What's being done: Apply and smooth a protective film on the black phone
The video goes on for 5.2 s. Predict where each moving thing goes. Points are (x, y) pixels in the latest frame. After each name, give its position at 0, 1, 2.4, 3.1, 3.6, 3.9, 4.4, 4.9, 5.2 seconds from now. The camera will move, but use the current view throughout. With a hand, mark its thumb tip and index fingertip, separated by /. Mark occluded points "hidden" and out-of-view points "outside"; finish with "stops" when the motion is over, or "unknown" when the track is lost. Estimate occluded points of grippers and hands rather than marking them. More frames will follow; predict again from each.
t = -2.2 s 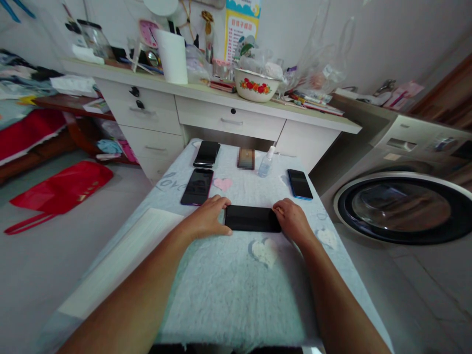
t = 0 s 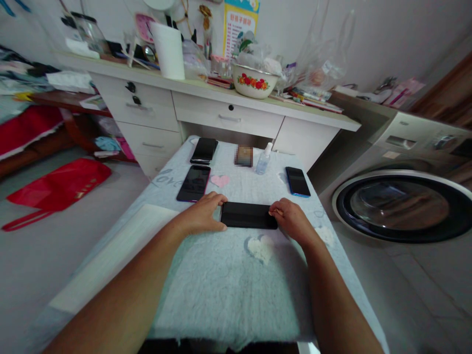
right hand: (274, 212)/(270, 214) (273, 209)/(267, 208) (264, 207)/(258, 209) (254, 203)/(251, 207) (251, 204)/(247, 207) (252, 205)/(247, 207) (248, 204)/(244, 207) (250, 204)/(245, 206) (254, 203)/(249, 206)

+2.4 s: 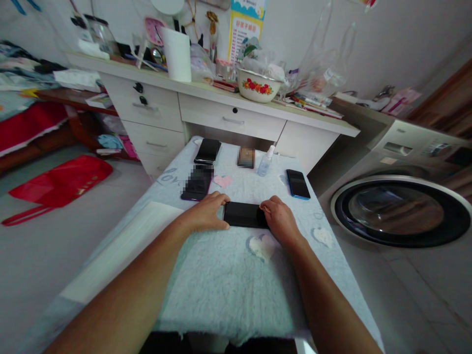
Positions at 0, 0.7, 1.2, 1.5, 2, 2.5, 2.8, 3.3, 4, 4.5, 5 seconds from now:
right hand: (265, 208)/(260, 209) (256, 204)/(252, 208) (253, 205)/(249, 208) (254, 205)/(249, 207) (250, 204)/(246, 207) (252, 204)/(246, 207) (255, 204)/(250, 206) (264, 203)/(259, 205) (260, 203)/(255, 206) (256, 203)/(252, 206) (255, 204)/(251, 206)

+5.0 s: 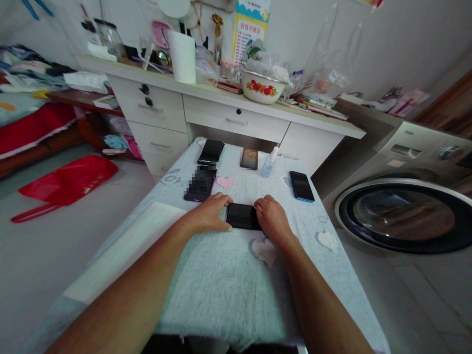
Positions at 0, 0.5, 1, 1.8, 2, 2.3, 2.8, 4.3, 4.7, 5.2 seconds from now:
right hand: (258, 205)/(254, 208) (259, 206)/(254, 209) (259, 207)/(255, 209) (268, 204)/(265, 207) (269, 204)/(265, 207) (269, 203)/(266, 207) (270, 205)/(267, 207) (263, 207)/(259, 208) stops

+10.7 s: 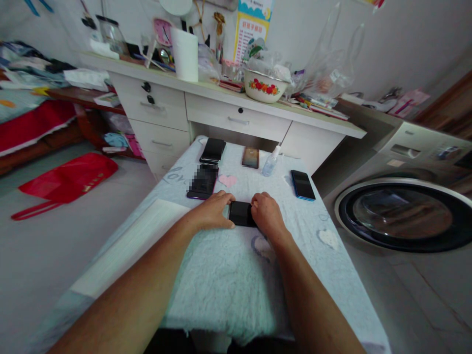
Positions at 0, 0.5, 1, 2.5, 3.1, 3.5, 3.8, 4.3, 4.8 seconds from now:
black smartphone: (247, 214) (245, 214) (250, 215) (242, 215) (270, 216) stops
right hand: (256, 203)/(252, 204) (253, 206)/(249, 205) (260, 203)/(256, 204) (248, 202)/(244, 203) (240, 202)/(233, 202) (237, 202)/(227, 202) (236, 206)/(228, 209) (237, 202)/(226, 202) (236, 209)/(227, 212)

